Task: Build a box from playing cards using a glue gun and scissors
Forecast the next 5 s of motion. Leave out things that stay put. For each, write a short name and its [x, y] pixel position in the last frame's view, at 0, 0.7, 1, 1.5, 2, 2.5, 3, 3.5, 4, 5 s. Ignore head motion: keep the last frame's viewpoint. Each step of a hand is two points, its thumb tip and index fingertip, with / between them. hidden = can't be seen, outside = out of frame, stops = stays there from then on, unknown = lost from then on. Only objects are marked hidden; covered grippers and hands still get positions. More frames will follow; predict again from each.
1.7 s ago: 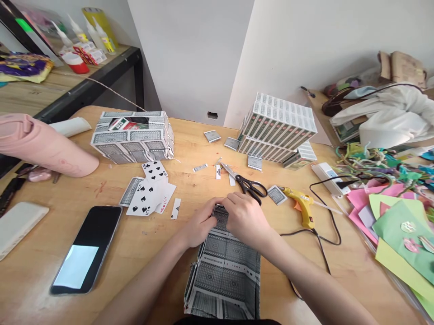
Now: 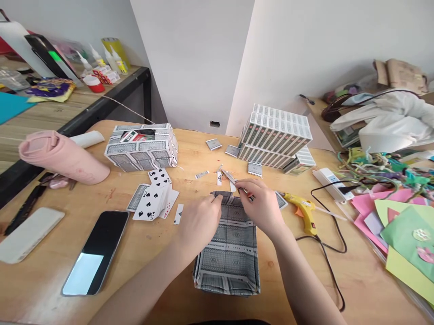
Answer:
black-handled scissors: [237, 184] [237, 184] [237, 184] [237, 184] [245, 188] [251, 188] [267, 186] [256, 182] [256, 172] [243, 174]
small folded playing-card piece: [219, 195] [233, 196] [231, 196] [231, 177] [198, 177] stops
left hand: [218, 206]/[220, 201] [229, 199]/[227, 203] [226, 192]/[227, 195] [222, 178]/[222, 181] [219, 200]/[223, 197] [218, 197]/[221, 193] [231, 166]/[232, 163] [222, 165]/[223, 170] [219, 168]/[219, 175] [212, 202]/[211, 188]
right hand: [244, 191]/[234, 187] [243, 200]/[233, 197] [240, 201]/[231, 199] [239, 199]/[229, 199] [257, 193]/[252, 191] [258, 192]/[264, 191] [279, 188]/[268, 193] [273, 197]/[267, 184] [280, 180]/[276, 166] [252, 179]/[241, 172]

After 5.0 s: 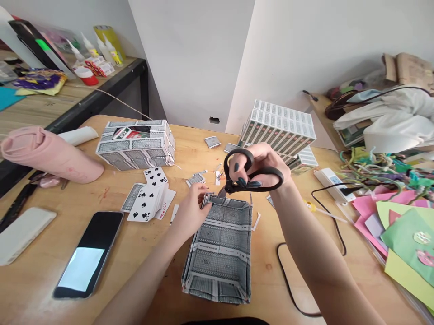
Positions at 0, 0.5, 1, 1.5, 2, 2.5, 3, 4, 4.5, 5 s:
black-handled scissors: [241, 181] [229, 178] [221, 182] [216, 180] [210, 188] [219, 188] [221, 189] [244, 179] [246, 181] [247, 185]
left hand: [209, 204]/[208, 189] [208, 208]/[221, 195] [208, 207]/[221, 194] [209, 207]/[222, 194] [210, 205]/[218, 202] [214, 206]/[223, 206] [218, 198]/[224, 204] [216, 200]/[226, 198] [217, 199]/[226, 198] [217, 199]/[220, 211]
right hand: [251, 185]/[239, 177] [244, 185]/[220, 180] [238, 189]/[214, 186] [234, 193]/[211, 183] [208, 200]/[204, 193] [233, 212]/[216, 198] [231, 212]/[215, 199] [255, 190]/[246, 182] [265, 196]/[251, 186] [260, 200]/[242, 193]

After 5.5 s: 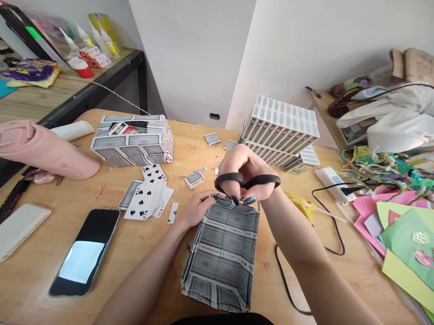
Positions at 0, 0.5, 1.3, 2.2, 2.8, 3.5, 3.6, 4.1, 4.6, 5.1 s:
open playing-card box: [220, 254] [220, 255] [222, 255] [216, 251] [213, 254] [211, 253] stops
black-handled scissors: [243, 188] [233, 191] [265, 178] [227, 169] [239, 176] stops
small folded playing-card piece: [194, 180] [194, 180] [194, 180] [194, 180] [188, 184] [227, 204] [218, 207] [211, 215] [210, 215] [199, 222]
left hand: [216, 199]/[226, 197] [217, 198]/[223, 205] [220, 199]/[229, 201] [204, 197]/[216, 196] [206, 197]/[216, 197] [206, 194]/[216, 195] [208, 195]/[216, 196] [209, 196]/[214, 198] stops
right hand: [254, 208]/[238, 201] [233, 202]/[228, 194] [332, 179]/[305, 178] [226, 164]/[224, 165] [205, 171]/[207, 172] [240, 196]/[239, 195] [236, 197]/[232, 193] [236, 200]/[225, 193] [237, 202]/[226, 195] [225, 201]/[217, 196]

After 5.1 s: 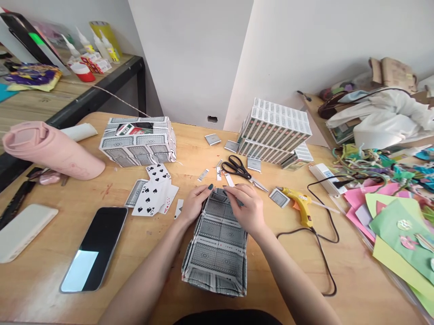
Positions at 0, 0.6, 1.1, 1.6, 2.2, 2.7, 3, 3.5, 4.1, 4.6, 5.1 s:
left hand: [213, 189]/[217, 194] [212, 189]/[218, 192] [219, 205]/[225, 188] [212, 211]/[223, 189] [213, 193]/[225, 188] [213, 189]/[226, 190] [213, 188]/[225, 192] [214, 189]/[226, 194] [214, 188]/[227, 191] [215, 188]/[226, 196] [214, 189]/[218, 204]
right hand: [229, 193]/[222, 190] [225, 190]/[220, 190] [227, 189]/[220, 191] [227, 190]/[222, 193] [225, 190]/[223, 198] [225, 192]/[223, 197] [224, 192]/[217, 196] [225, 192]/[220, 197] [228, 193]/[223, 198] [228, 194]/[223, 200] [228, 195]/[218, 197]

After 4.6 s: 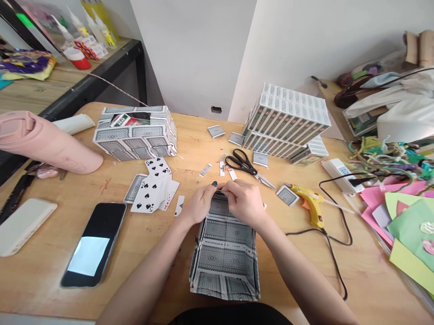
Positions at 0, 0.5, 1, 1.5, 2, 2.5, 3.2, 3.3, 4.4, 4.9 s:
open playing-card box: [225, 246] [225, 246] [225, 246] [224, 248] [225, 254] [225, 255] [226, 256] [225, 255] [227, 256] [229, 256]
small folded playing-card piece: [220, 190] [219, 190] [217, 189] [216, 189] [219, 190] [222, 194] [224, 196] [224, 197] [222, 198] [227, 195]
left hand: [217, 185]/[229, 193] [216, 186]/[220, 202] [211, 183]/[228, 186] [211, 183]/[226, 184] [215, 186]/[229, 191] [215, 210]/[230, 187] [215, 209]/[231, 189] [215, 209]/[230, 189] [218, 211]/[233, 191] [218, 211]/[235, 192]
right hand: [231, 192]/[226, 198] [231, 193]/[220, 194] [226, 192]/[218, 190] [224, 187]/[222, 188] [230, 193]/[228, 196] [233, 195]/[232, 198] [231, 192]/[230, 196] [231, 193]/[230, 196] [230, 197]/[224, 197] [236, 193]/[236, 192]

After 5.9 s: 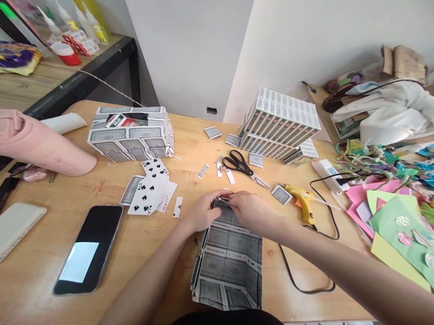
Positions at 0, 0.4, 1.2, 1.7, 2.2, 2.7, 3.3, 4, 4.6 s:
small folded playing-card piece: [223, 200] [224, 202] [226, 202] [226, 200] [223, 197] [253, 185] [239, 192] [228, 194] [225, 196]
right hand: [234, 207]/[231, 212] [228, 208]/[220, 206] [237, 199]/[230, 200] [239, 201]/[232, 202] [235, 194]/[230, 198] [259, 181]/[256, 184] [234, 214]/[227, 204] [226, 211]/[220, 206] [236, 207]/[219, 205]

